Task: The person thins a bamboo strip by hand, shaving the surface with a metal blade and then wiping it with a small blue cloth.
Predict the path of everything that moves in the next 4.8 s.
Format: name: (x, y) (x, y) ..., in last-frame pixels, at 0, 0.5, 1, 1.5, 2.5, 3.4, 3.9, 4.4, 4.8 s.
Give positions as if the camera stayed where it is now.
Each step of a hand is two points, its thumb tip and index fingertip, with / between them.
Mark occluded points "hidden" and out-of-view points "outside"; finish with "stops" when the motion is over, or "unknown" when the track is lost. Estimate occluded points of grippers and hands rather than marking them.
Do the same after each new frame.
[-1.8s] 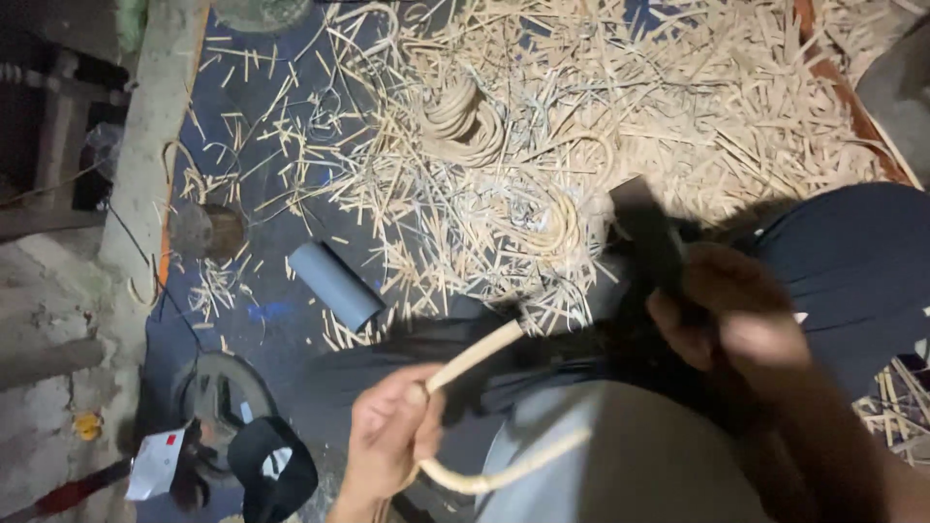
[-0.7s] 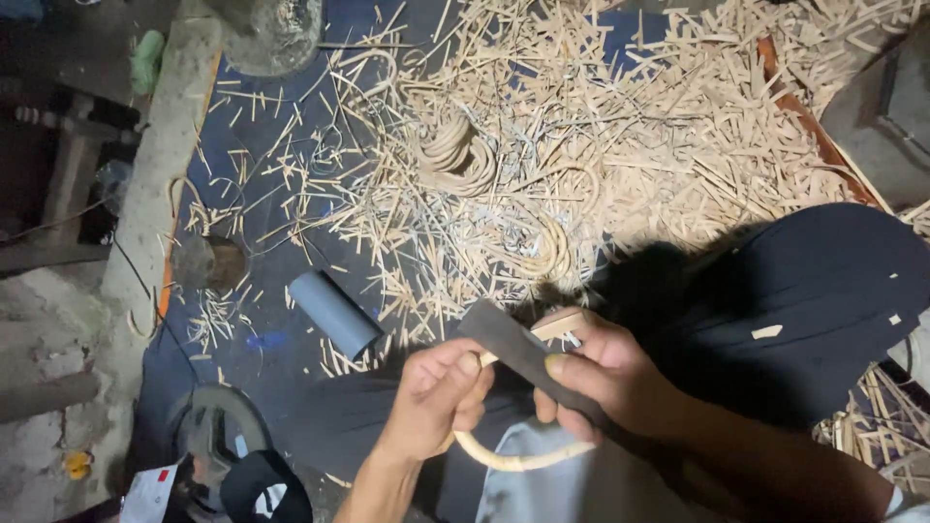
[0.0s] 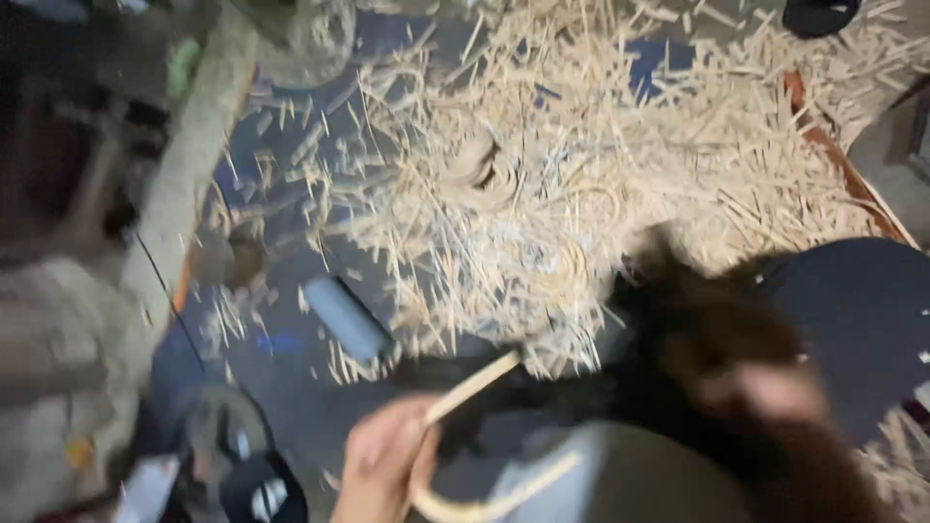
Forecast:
dark flat metal blade: (683, 302) (553, 351) (686, 285) (553, 365) (564, 356) (542, 373) (549, 361) (547, 379) (557, 371)
U-shaped bamboo strip: (421, 497) (467, 439) (422, 489) (468, 450) (470, 452) (468, 428) (470, 443) (468, 452) (469, 458)
left hand: (408, 409)/(433, 394) (467, 369)/(495, 353) (418, 405)/(445, 386) (466, 377)/(495, 364) (472, 384)/(500, 365) (481, 352)/(506, 351) (472, 373)/(501, 361) (474, 378)/(500, 362) (473, 388)/(499, 373)
right hand: (619, 315)/(611, 297) (570, 349)/(554, 334) (663, 301)/(643, 315) (572, 363)/(554, 344) (577, 350)/(566, 362) (564, 375)/(549, 382) (574, 369)/(551, 357) (570, 378)/(545, 347) (579, 372)/(560, 372)

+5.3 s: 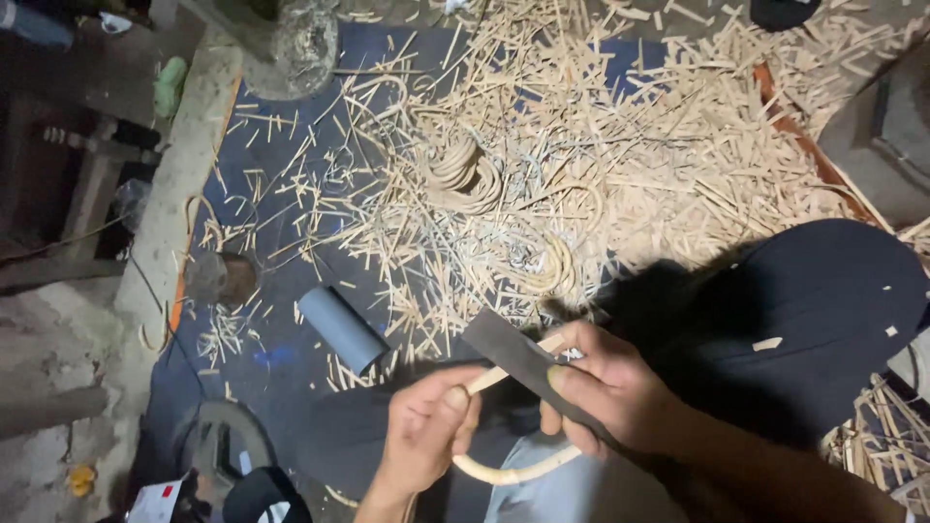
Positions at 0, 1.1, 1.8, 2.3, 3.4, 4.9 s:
dark flat metal blade: (538, 372) (591, 318) (609, 309) (572, 344) (541, 360) (546, 344)
U-shaped bamboo strip: (462, 459) (442, 468) (440, 470) (453, 457) (461, 424) (444, 323)
left hand: (457, 392)/(485, 371) (436, 401)/(463, 383) (432, 402)/(458, 383) (453, 392)/(481, 375) (473, 350)/(494, 353) (512, 362)/(511, 343)
right hand: (557, 373)/(542, 361) (599, 331)/(584, 333) (624, 323)/(600, 320) (588, 342)/(569, 339) (555, 355)/(535, 337) (562, 339)/(542, 342)

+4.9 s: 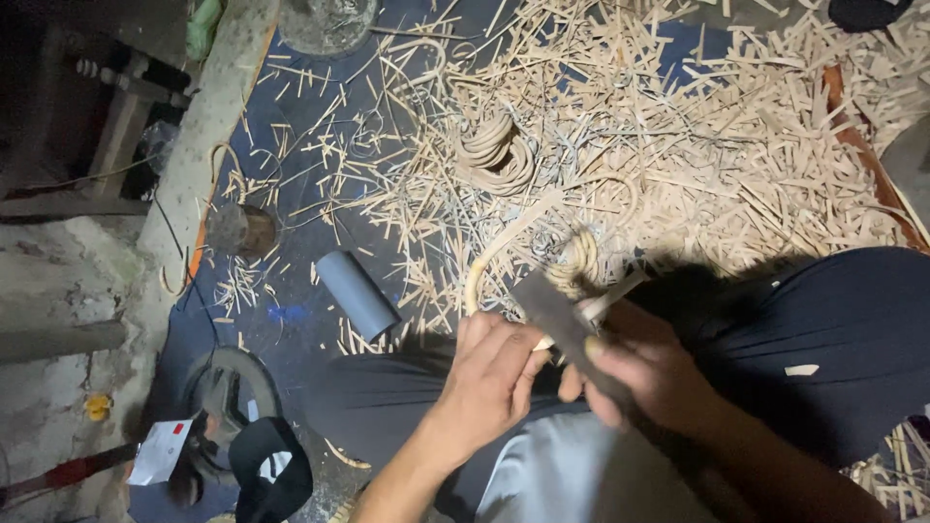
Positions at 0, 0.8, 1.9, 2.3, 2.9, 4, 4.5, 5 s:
dark flat metal blade: (577, 343) (571, 341) (561, 351) (714, 277) (577, 354) (611, 322) (587, 339) (673, 273)
U-shaped bamboo strip: (474, 308) (441, 333) (432, 338) (377, 379) (432, 339) (431, 347) (437, 338) (411, 355)
left hand: (540, 357)/(541, 338) (507, 382)/(510, 365) (511, 381)/(511, 357) (467, 412)/(466, 394) (513, 385)/(513, 364) (513, 389)/(515, 367) (518, 381)/(520, 360) (497, 390)/(499, 369)
right hand: (595, 340)/(572, 340) (599, 341)/(574, 325) (579, 347)/(565, 354) (603, 344)/(612, 347) (596, 348)/(577, 326) (627, 325)/(601, 332) (608, 335)/(586, 333) (679, 299)/(659, 328)

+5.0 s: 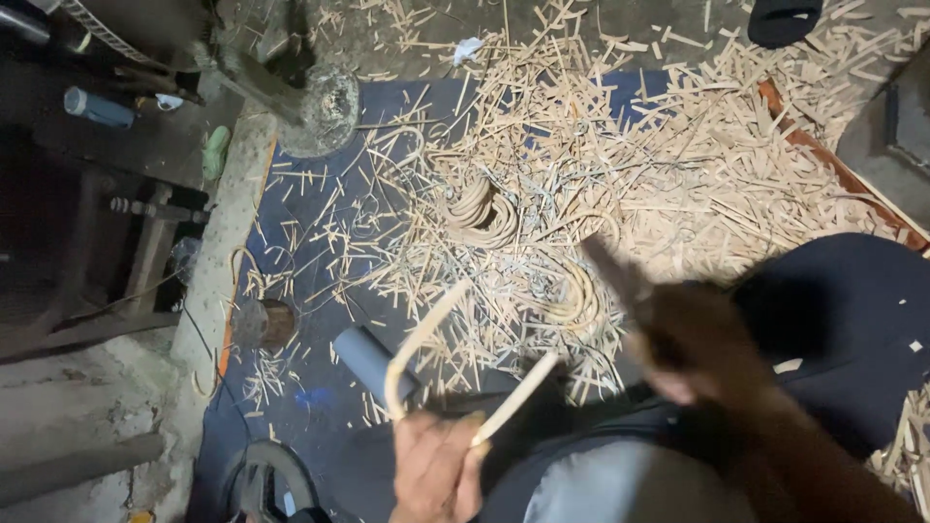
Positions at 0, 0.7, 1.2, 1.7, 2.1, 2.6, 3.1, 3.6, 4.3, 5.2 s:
dark flat metal blade: (634, 298) (561, 370) (558, 372) (638, 296) (699, 254) (706, 252) (731, 246) (724, 257) (636, 287) (568, 367)
U-shaped bamboo strip: (398, 413) (419, 400) (409, 399) (326, 465) (314, 507) hidden hidden hidden hidden outside
U-shaped bamboo strip: (610, 216) (610, 216) (610, 216) (610, 216) (610, 216) (610, 216) (615, 215) (574, 230) (494, 260) (495, 468)
left hand: (485, 435)/(481, 414) (501, 430)/(495, 407) (490, 428)/(484, 407) (392, 474)/(381, 473) (359, 487)/(354, 485) (314, 367)/(285, 364) (632, 222)/(591, 229) (665, 264)/(636, 235) (502, 291)/(509, 282) (516, 394)/(539, 388)
right hand: (643, 321)/(634, 352) (583, 366)/(566, 371) (581, 365)/(553, 349) (637, 305)/(616, 284) (712, 237)/(703, 233) (714, 264)/(709, 247) (753, 269)/(742, 253) (755, 272)/(720, 290) (649, 283)/(628, 305) (583, 354)/(580, 392)

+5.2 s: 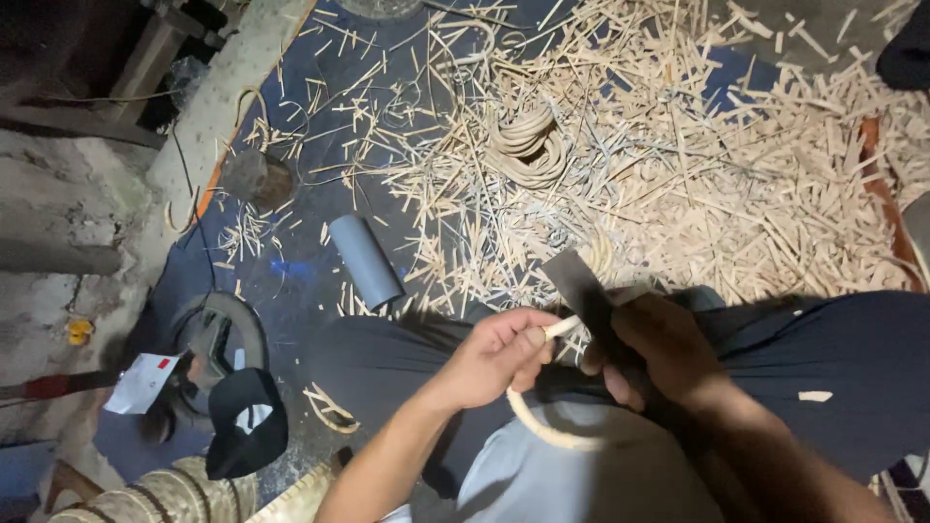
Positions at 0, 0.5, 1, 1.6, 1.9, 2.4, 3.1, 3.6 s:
dark flat metal blade: (602, 323) (599, 333) (573, 354) (663, 294) (565, 363) (778, 271) (595, 330) (581, 343)
U-shaped bamboo strip: (516, 398) (541, 384) (562, 377) (531, 389) (551, 392) (507, 417) (532, 400) (525, 396)
left hand: (541, 334)/(562, 334) (539, 346)/(564, 340) (544, 340)/(554, 355) (498, 346)/(518, 335) (527, 354)/(542, 360) (485, 368)/(506, 359) stops
right hand: (622, 314)/(607, 351) (618, 327)/(608, 358) (592, 348)/(567, 319) (689, 309)/(656, 297) (588, 358)/(564, 344) (773, 297)/(749, 296) (637, 332)/(620, 334) (598, 342)/(572, 345)

